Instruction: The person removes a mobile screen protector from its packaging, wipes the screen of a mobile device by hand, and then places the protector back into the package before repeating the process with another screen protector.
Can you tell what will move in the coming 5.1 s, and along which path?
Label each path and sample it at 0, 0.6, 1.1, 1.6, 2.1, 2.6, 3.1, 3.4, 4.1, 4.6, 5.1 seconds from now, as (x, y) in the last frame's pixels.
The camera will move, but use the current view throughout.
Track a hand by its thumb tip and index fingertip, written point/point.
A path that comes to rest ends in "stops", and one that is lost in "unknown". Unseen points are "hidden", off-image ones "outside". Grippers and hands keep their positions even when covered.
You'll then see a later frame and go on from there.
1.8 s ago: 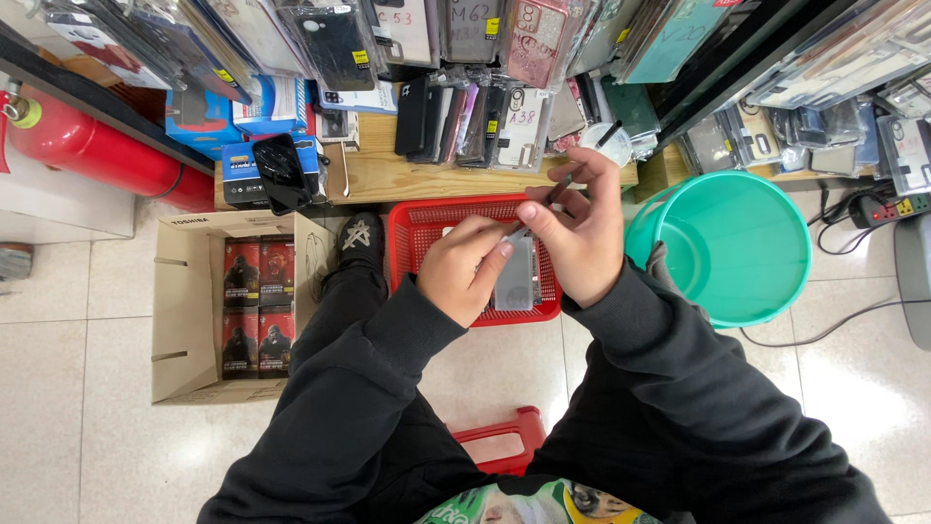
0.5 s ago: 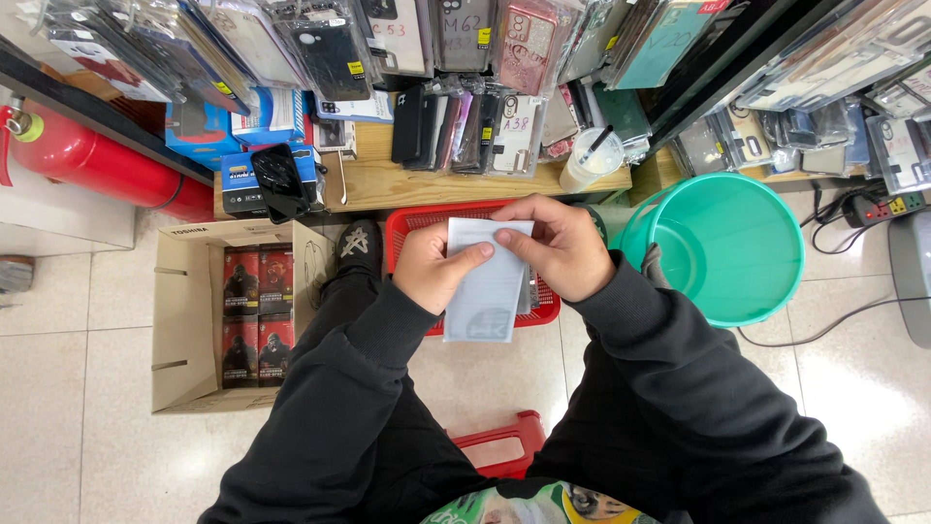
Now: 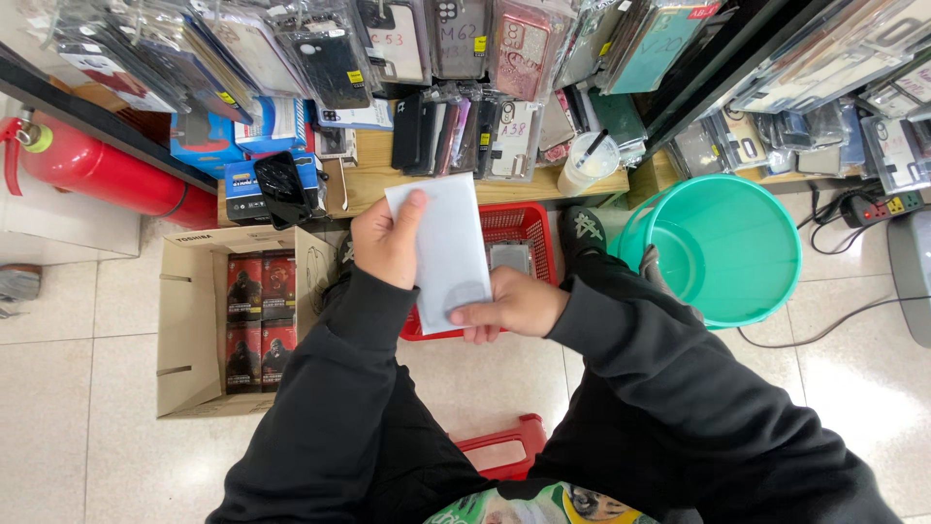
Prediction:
white screen protector sleeve: (442, 252) (479, 261) (504, 283) (436, 276) (450, 247) (443, 278) (464, 282) stops
white screen protector sleeve: (511, 259) (511, 259) (511, 259) (511, 259) (511, 259) (511, 259) (511, 259) (511, 259) (504, 250) (508, 222) (535, 155)
left hand: (421, 189)/(421, 224) (460, 222)/(454, 233) (507, 246)/(486, 256) (417, 186)/(417, 211) (356, 189)/(351, 180) (367, 207)/(373, 202) (383, 201)/(388, 198) (386, 205)/(387, 197) (396, 210)/(396, 203) (392, 184)/(371, 168) (393, 151)/(491, 159)
right hand: (454, 320)/(463, 331) (459, 263)/(461, 275) (526, 192)/(514, 212) (458, 274)/(449, 267) (480, 247)/(481, 242) (463, 296)/(471, 307) (473, 298)/(481, 297) (487, 295)/(510, 282) (509, 296)/(530, 283) (486, 216)/(492, 216) (466, 249)/(458, 254)

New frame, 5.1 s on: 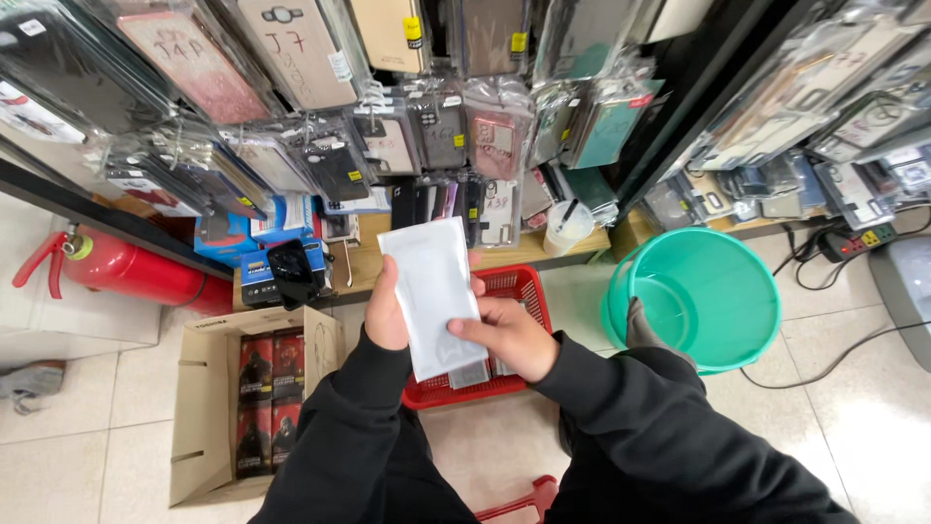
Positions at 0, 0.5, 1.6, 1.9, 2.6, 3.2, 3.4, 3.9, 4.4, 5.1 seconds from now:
white screen protector sleeve: (435, 298) (441, 288) (448, 327) (460, 348) (513, 362) (505, 376) (505, 380) (504, 383) (487, 431) (482, 430)
black glass screen protector: hidden hidden (418, 232) (448, 251) (521, 253) (510, 258) (514, 257) (539, 258) (484, 338) (463, 341)
left hand: (385, 247)/(468, 245) (397, 240)/(471, 232) (452, 305)/(477, 284) (466, 335)/(482, 303) (513, 332)/(550, 313) (492, 322)/(543, 312) (490, 327)/(547, 316) (479, 311)/(548, 320) (441, 298)/(515, 297) (418, 294)/(465, 272)
right hand: (454, 321)/(448, 326) (455, 341)/(456, 347) (460, 374)/(459, 372) (516, 286)/(480, 251) (557, 235)/(488, 209) (555, 231)/(480, 220) (569, 215)/(490, 206) (604, 176)/(530, 168) (506, 246)/(460, 251) (485, 316)/(462, 244)

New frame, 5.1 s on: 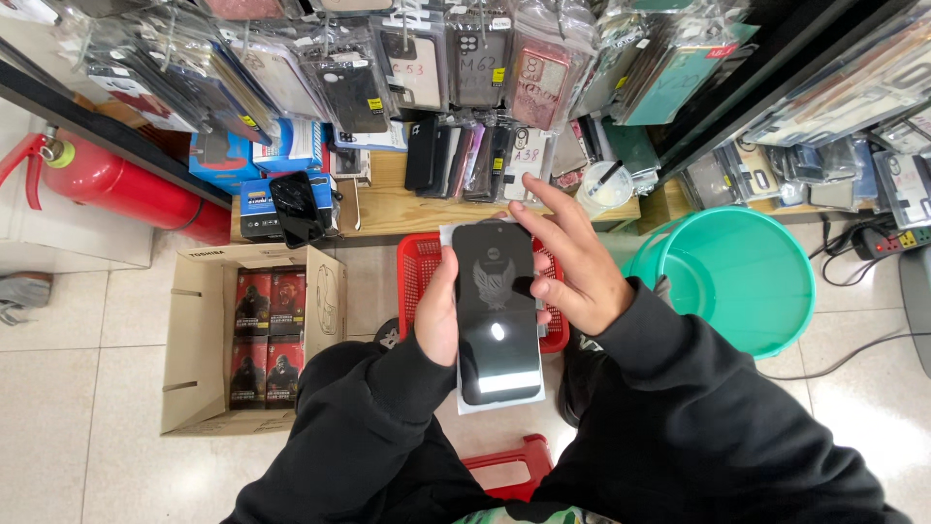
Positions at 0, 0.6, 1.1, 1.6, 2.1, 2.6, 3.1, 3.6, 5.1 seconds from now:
white screen protector sleeve: (500, 405) (468, 404) (446, 382) (460, 399) (464, 416) (450, 398) (458, 421) hidden (453, 416)
black glass screen protector: (496, 313) (493, 313) (450, 285) (476, 303) (496, 323) (459, 288) (489, 327) (459, 289) (487, 323)
left hand: (451, 254)/(506, 234) (445, 259)/(483, 238) (390, 229)/(475, 224) (429, 240)/(498, 227) (452, 258)/(532, 267) (399, 239)/(500, 249) (453, 262)/(503, 252) (399, 237)/(494, 243) (431, 266)/(515, 255)
right hand: (534, 291)/(513, 202) (520, 315)/(490, 229) (497, 438)/(438, 365) (509, 373)/(457, 315) (550, 287)/(511, 224) (484, 455)/(430, 383) (534, 318)/(489, 250) (487, 469)/(430, 396) (546, 320)/(512, 231)

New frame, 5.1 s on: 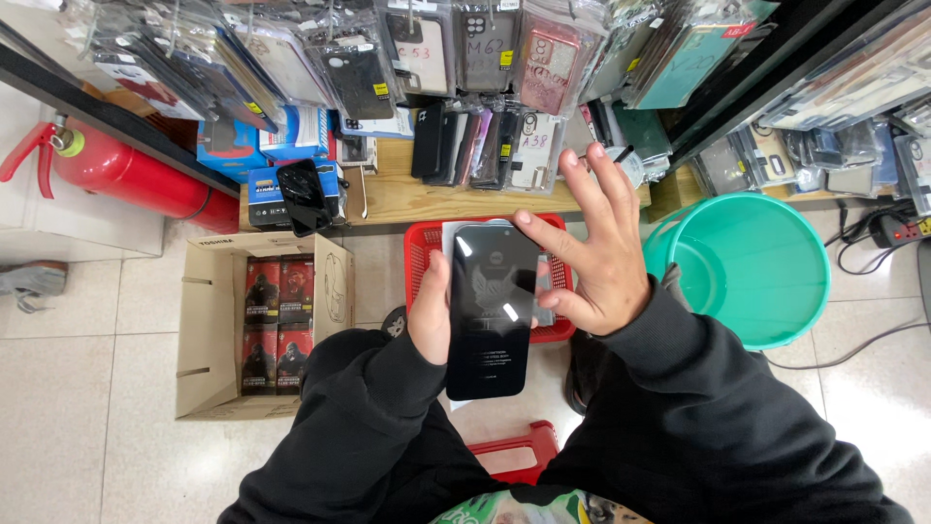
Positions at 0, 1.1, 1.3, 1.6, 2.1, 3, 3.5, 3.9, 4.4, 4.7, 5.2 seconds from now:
white screen protector sleeve: (458, 402) (469, 361) (452, 337) (433, 312) (446, 334) (435, 328) (492, 325) (500, 304) (487, 283) (467, 282) (460, 271)
black glass screen protector: (492, 310) (448, 273) (411, 252) (382, 243) (410, 256) (444, 266) (510, 308) (535, 297) (515, 281) (548, 252) (571, 252)
left hand: (435, 252)/(521, 241) (393, 229)/(439, 189) (346, 209)/(413, 175) (306, 215)/(344, 172) (330, 214)/(368, 171) (389, 221)/(408, 176) (511, 310)/(488, 202) (546, 334)/(519, 214) (533, 298)/(478, 191) (458, 262)/(439, 180) (444, 244)/(463, 236)
right hand: (552, 306)/(518, 216) (531, 325)/(490, 241) (527, 348)/(468, 269) (525, 383)/(461, 300) (509, 396)/(456, 323) (503, 432)/(445, 365) (543, 358)/(492, 289) (562, 313)/(515, 236) (530, 264)/(527, 209) (578, 211)/(499, 213) (635, 212)/(537, 205)

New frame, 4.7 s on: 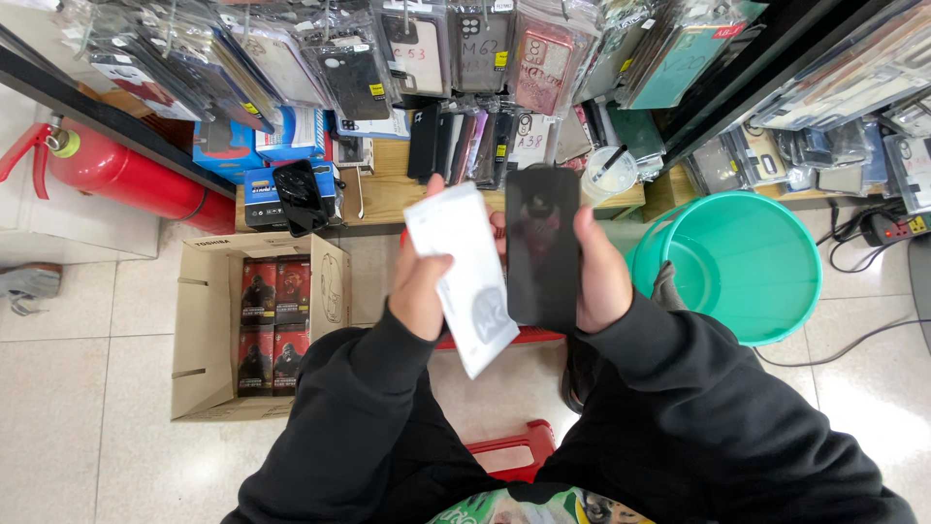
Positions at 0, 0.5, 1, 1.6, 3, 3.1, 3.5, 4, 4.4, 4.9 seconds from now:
white screen protector sleeve: (463, 279) (456, 269) (471, 272) (468, 271) (475, 271) (480, 259) (475, 261) (474, 269) (488, 278) (499, 269)
black glass screen protector: (543, 249) (565, 248) (560, 246) (555, 249) (560, 233) (580, 218) (582, 212) (575, 214) (565, 220) (568, 226)
left hand: (453, 260)/(434, 179) (440, 243)/(459, 235) (467, 236)/(478, 245) (457, 230)/(468, 231) (474, 241)/(482, 236) (475, 243)/(486, 237) (482, 250)/(493, 244) (491, 257)/(503, 253) (511, 269)/(519, 245) (509, 270)/(509, 260)
right hand: (572, 208)/(494, 211) (627, 208)/(531, 203) (610, 197)/(529, 200) (608, 204)/(526, 207) (601, 190)/(615, 155) (634, 182)/(634, 150) (648, 183)/(637, 160) (620, 187)/(635, 162) (596, 194)/(630, 162) (595, 191)/(641, 158)

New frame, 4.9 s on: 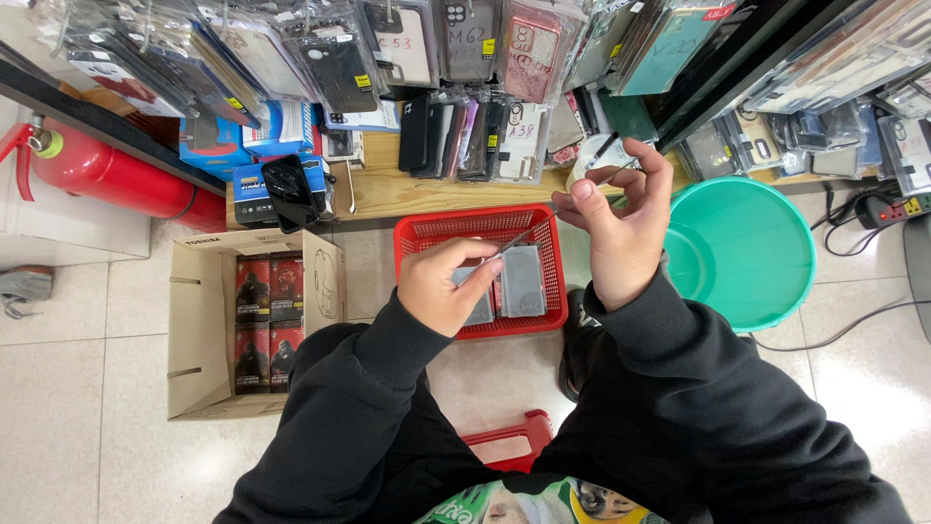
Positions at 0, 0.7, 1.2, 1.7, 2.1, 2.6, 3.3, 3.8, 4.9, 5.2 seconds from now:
white screen protector sleeve: (487, 261) (485, 267) (487, 271) (485, 281) (487, 279) (497, 281) (443, 258) (484, 251) (495, 300) (462, 267)
black glass screen protector: (556, 215) (554, 216) (551, 217) (507, 215) hidden hidden hidden hidden hidden hidden
left hand: (497, 262)/(497, 252) (504, 262)/(509, 247) (507, 262)/(513, 247) (473, 240)/(481, 229) (467, 232)/(471, 220) (479, 242)/(484, 241) (373, 193)/(386, 196) (451, 226)/(464, 234) (490, 239)/(484, 273) (431, 208)/(445, 228)
right hand: (582, 180)/(629, 145) (570, 188)/(625, 148) (549, 202)/(613, 155) (495, 252)/(518, 195) (502, 252)/(506, 216) (511, 247)/(514, 223) (464, 318)/(474, 334) (457, 303)/(452, 294) (533, 203)/(523, 229) (473, 275)/(473, 286)

